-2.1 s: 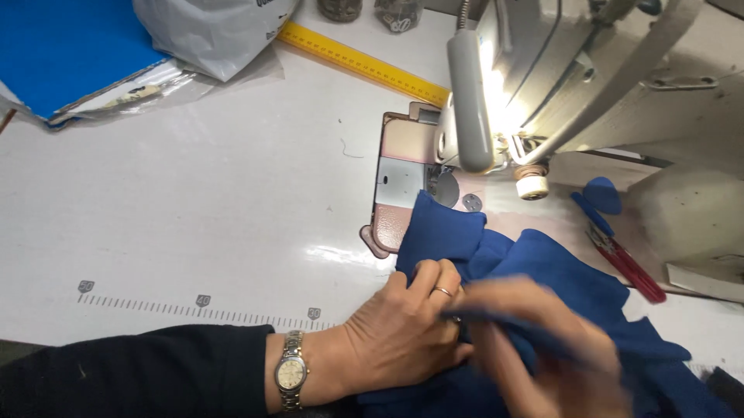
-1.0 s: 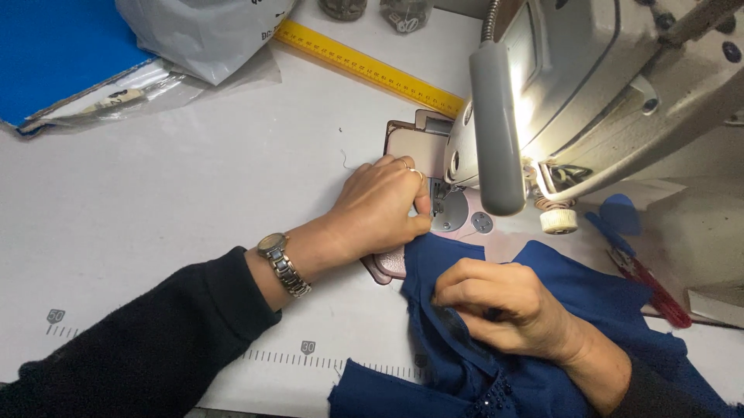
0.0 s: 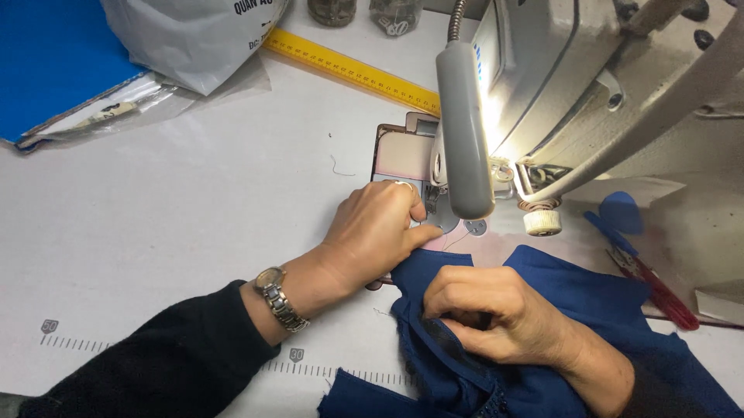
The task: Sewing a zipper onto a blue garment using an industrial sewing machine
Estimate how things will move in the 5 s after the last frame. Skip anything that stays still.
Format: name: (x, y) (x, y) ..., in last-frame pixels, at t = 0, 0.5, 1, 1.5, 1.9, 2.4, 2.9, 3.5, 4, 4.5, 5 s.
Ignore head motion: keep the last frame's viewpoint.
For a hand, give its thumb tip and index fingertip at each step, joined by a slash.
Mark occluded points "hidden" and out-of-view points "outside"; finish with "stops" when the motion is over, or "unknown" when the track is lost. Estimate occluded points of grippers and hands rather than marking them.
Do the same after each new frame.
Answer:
dark blue beaded garment: (529, 366) (529, 366) (529, 366) (520, 367) (514, 360) (515, 354) (507, 352) (501, 347) (497, 346) (495, 342) (493, 340)
blue and black zipper strip: (448, 345) (448, 341) (451, 342) (455, 328) (458, 328) (456, 295) (453, 299) (450, 296) stops
left hand: (438, 231)/(416, 225) (439, 230)/(426, 235) (418, 226)/(408, 234) (324, 134)/(335, 110) (425, 274)/(408, 266) (412, 267)/(404, 299) (415, 259)/(401, 290) (414, 263)/(394, 308) (414, 264)/(396, 306) (403, 270)/(395, 308) (405, 282)/(399, 307)
right hand: (433, 318)/(431, 321) (434, 320)/(433, 321) (434, 321)/(434, 323) (446, 299)/(442, 295) (445, 301)/(443, 299) (458, 262)/(449, 256) (447, 269)/(446, 268) (442, 268)/(439, 254) (449, 272)/(441, 259) (443, 270)/(437, 260) (438, 266)/(433, 260)

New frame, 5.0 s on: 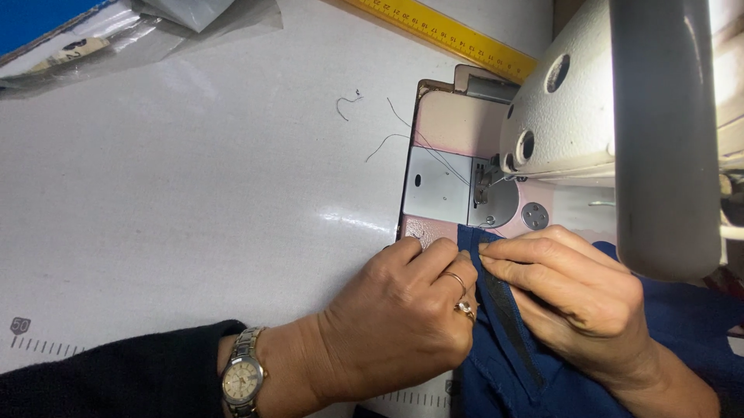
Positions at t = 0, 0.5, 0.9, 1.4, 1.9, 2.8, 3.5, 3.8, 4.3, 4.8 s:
dark blue beaded garment: (564, 377) (558, 374) (560, 374) (577, 383) (588, 376) (596, 373) (598, 371) stops
blue and black zipper strip: (503, 309) (503, 311) (505, 312) (503, 316) (501, 320) (520, 332) (522, 333) (517, 331) stops
left hand: (447, 290)/(438, 321) (445, 292)/(438, 322) (459, 266)/(440, 296) (473, 241)/(461, 226) (495, 245)/(494, 240) (522, 245)/(525, 238) (537, 270)/(522, 250) (533, 261)/(521, 260) (532, 266)/(513, 255) (530, 261)/(517, 262)
right hand: (493, 276)/(485, 266) (495, 269)/(486, 260) (496, 273)/(488, 268) (494, 275)/(485, 263) (525, 251)/(523, 220) (529, 250)/(524, 236) (532, 251)/(540, 237) (534, 251)/(537, 236) stops

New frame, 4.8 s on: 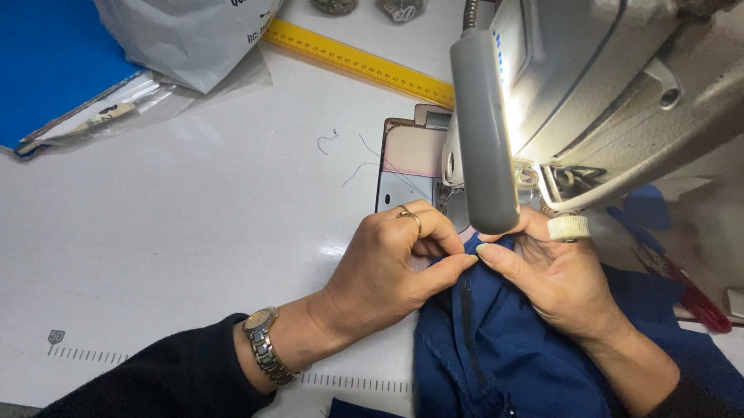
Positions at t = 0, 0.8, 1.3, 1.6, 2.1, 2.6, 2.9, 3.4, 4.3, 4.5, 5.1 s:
left hand: (471, 257)/(461, 258) (469, 257)/(461, 247) (460, 258)/(458, 256) (454, 262)/(454, 259) (460, 263)/(454, 259) (466, 264)/(455, 260) (467, 262)/(458, 259) (466, 261)/(459, 253) (457, 263)/(452, 260) (457, 265)/(453, 261) (461, 258)/(455, 257)
right hand: (485, 250)/(482, 241) (483, 254)/(484, 247) (480, 260)/(476, 218) (477, 257)/(476, 243) (482, 257)/(477, 248) (484, 255)/(480, 251) (485, 257)/(480, 251) (484, 260)/(479, 254) (476, 264)/(475, 255) (477, 264)/(475, 253) (497, 262)/(495, 220)

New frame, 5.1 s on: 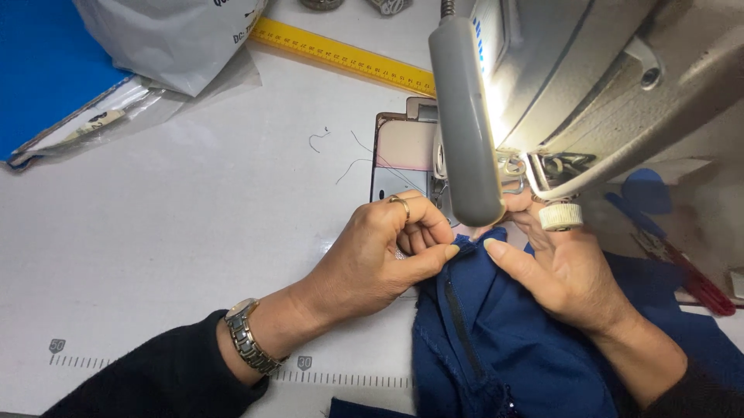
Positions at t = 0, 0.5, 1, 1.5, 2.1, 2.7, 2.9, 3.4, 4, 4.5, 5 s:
left hand: (454, 249)/(448, 247) (456, 245)/(451, 241) (456, 247)/(452, 244) (460, 253)/(453, 257) (459, 256)/(448, 262) (462, 259)/(450, 264) (461, 259)/(450, 264) (452, 242)/(458, 230) (451, 265)/(450, 229) (446, 268)/(448, 220) (431, 256)/(446, 248)
right hand: (492, 251)/(489, 209) (480, 254)/(481, 235) (481, 260)/(473, 240) (477, 256)/(480, 243) (475, 258)/(480, 247) (477, 258)/(479, 247) (477, 258)/(478, 248) (481, 258)/(477, 251) (471, 252)/(469, 243) (460, 256)/(462, 251) (457, 246)/(451, 242)

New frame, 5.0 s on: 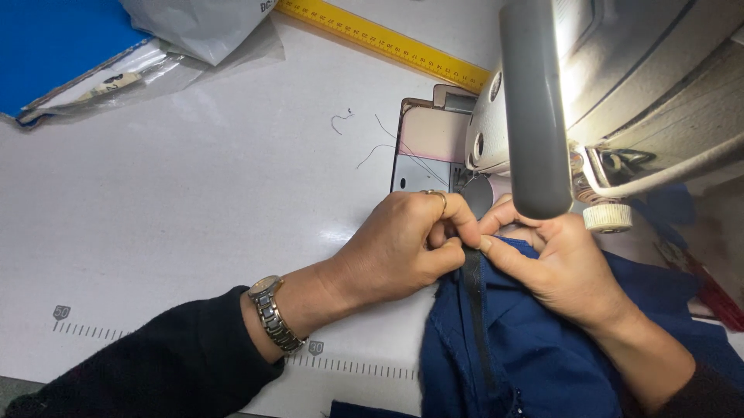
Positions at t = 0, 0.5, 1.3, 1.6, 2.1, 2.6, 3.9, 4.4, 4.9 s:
dark blue beaded garment: (546, 337) (532, 324) (526, 322) (526, 325) (523, 321) (526, 322) (520, 317) stops
blue and black zipper strip: (475, 316) (470, 306) (460, 292) (462, 295) (461, 297) (462, 298) (457, 284) (453, 281) (456, 278)
left hand: (453, 250)/(470, 243) (457, 240)/(453, 228) (441, 228)/(447, 219) (437, 265)/(436, 247) (438, 256)/(422, 278) (439, 264)/(429, 280) (433, 240)/(436, 248) (445, 246)/(462, 211) (444, 242)/(449, 224)
right hand: (479, 242)/(472, 237) (471, 230)/(472, 230) (465, 226)/(462, 227) (467, 228)/(466, 232) (468, 230)/(465, 234) (463, 226)/(466, 233) (514, 163)/(515, 161) (495, 192)/(495, 188) (491, 207)/(491, 201)

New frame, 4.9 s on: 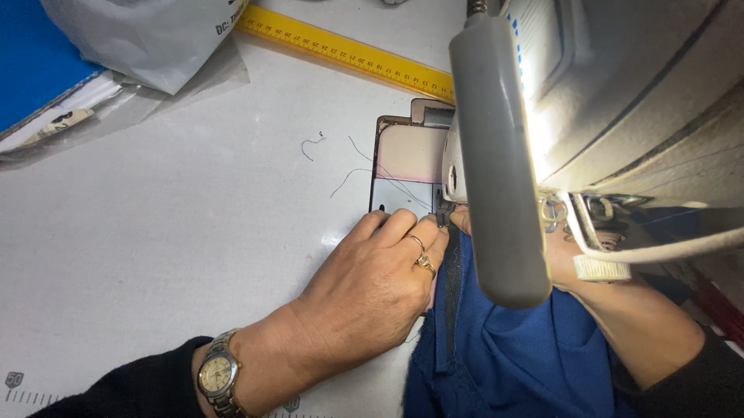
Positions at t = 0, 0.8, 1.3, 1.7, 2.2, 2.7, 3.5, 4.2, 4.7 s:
dark blue beaded garment: (517, 337) (520, 333) (523, 335) (526, 343) (565, 394) (569, 369) (560, 398) (581, 398) (592, 401)
left hand: (430, 270)/(435, 249) (429, 266)/(437, 236) (431, 269)/(433, 249) (432, 269)/(432, 249) (446, 278)/(438, 247) (447, 301)/(446, 231) (442, 289)/(445, 245) (443, 286)/(437, 250) (438, 296)/(402, 275)
right hand: (486, 214)/(485, 207) (486, 221)/(484, 209) (490, 212)/(488, 185) (504, 225)/(497, 189) outside/(686, 362) (644, 250)/(614, 252) outside/(588, 404) (618, 339)/(565, 292) (488, 332)/(492, 327)

